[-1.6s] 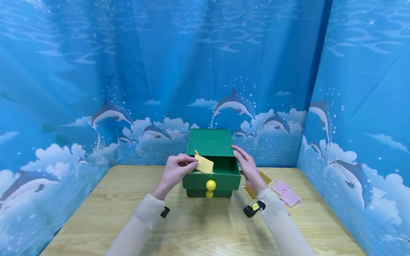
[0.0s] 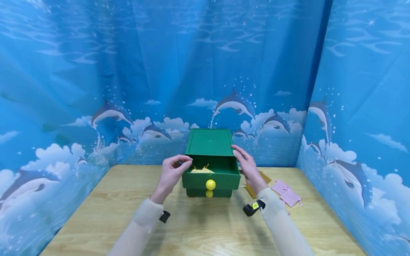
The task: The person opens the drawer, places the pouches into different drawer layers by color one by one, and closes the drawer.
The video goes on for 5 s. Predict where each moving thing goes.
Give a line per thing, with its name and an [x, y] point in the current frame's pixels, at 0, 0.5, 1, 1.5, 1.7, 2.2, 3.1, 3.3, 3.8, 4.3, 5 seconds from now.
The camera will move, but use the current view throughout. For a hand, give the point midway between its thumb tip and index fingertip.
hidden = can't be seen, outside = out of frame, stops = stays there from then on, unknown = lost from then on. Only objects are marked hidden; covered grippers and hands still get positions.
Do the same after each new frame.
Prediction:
green drawer with yellow knob: [211, 178] [211, 178] [211, 178] [211, 178] [211, 178] [211, 173] [210, 166] stops
left hand: [191, 160] [193, 166] [202, 177] [210, 186] [211, 187] [211, 179] [211, 169] [211, 168] [211, 166] [211, 166] [203, 163]

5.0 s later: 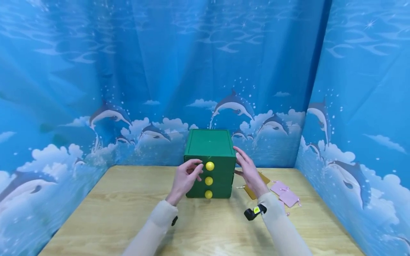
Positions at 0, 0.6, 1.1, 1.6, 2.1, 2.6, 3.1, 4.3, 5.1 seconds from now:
green drawer with yellow knob: [209, 179] [209, 179] [209, 179] [208, 180] [209, 184] [209, 187] [208, 192] [209, 196] [209, 196]
left hand: [202, 164] [187, 152] stops
right hand: [235, 150] [228, 175] [210, 181] [208, 180] [208, 185] [207, 191] [207, 199] [210, 203] [245, 173]

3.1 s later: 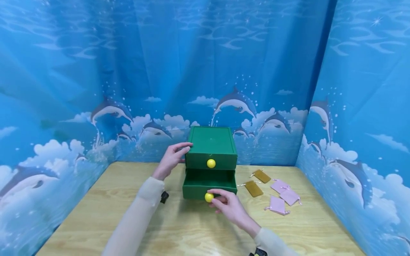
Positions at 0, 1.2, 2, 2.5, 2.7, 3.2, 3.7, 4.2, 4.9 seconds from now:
right hand: [208, 196] [211, 200] [246, 171] [248, 173] [251, 174] [253, 183] [250, 184] [251, 188] [255, 184]

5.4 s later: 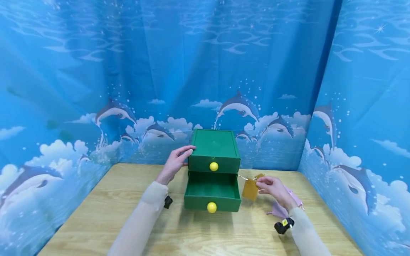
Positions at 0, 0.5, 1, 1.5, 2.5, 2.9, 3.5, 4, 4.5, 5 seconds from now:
brown drawstring pouch: [250, 190] [250, 184] [248, 185] [241, 185] [222, 187] [218, 189] [217, 192] stops
right hand: [257, 183] [257, 177] [252, 176] [246, 176] [228, 180] [226, 179] [235, 175] [242, 173] [252, 175] [261, 180]

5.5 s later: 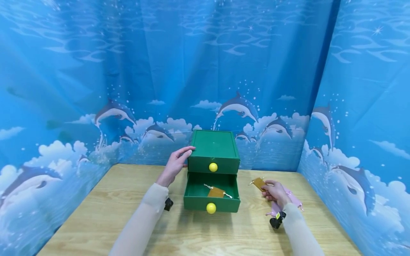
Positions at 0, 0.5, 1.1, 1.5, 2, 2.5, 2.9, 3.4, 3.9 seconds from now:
brown drawstring pouch: [260, 184] [258, 189] [256, 188] [250, 183] [247, 174] [249, 174] [232, 184] [224, 187] [222, 188]
right hand: [264, 185] [260, 190] [256, 190] [253, 183] [250, 174] [253, 174] [237, 180] [227, 182] [225, 183]

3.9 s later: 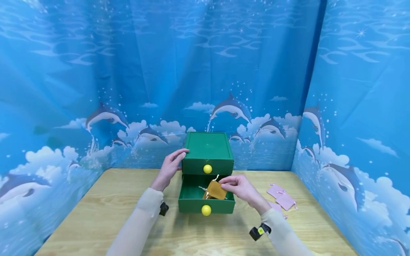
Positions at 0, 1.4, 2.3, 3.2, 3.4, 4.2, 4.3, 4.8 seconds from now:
green drawer with yellow knob: [206, 199] [206, 199] [207, 200] [206, 197] [206, 195] [207, 188] [207, 188] [207, 183]
right hand: [220, 185] [218, 195] [203, 212] [202, 207] [203, 205] [204, 191] [204, 190] [204, 185]

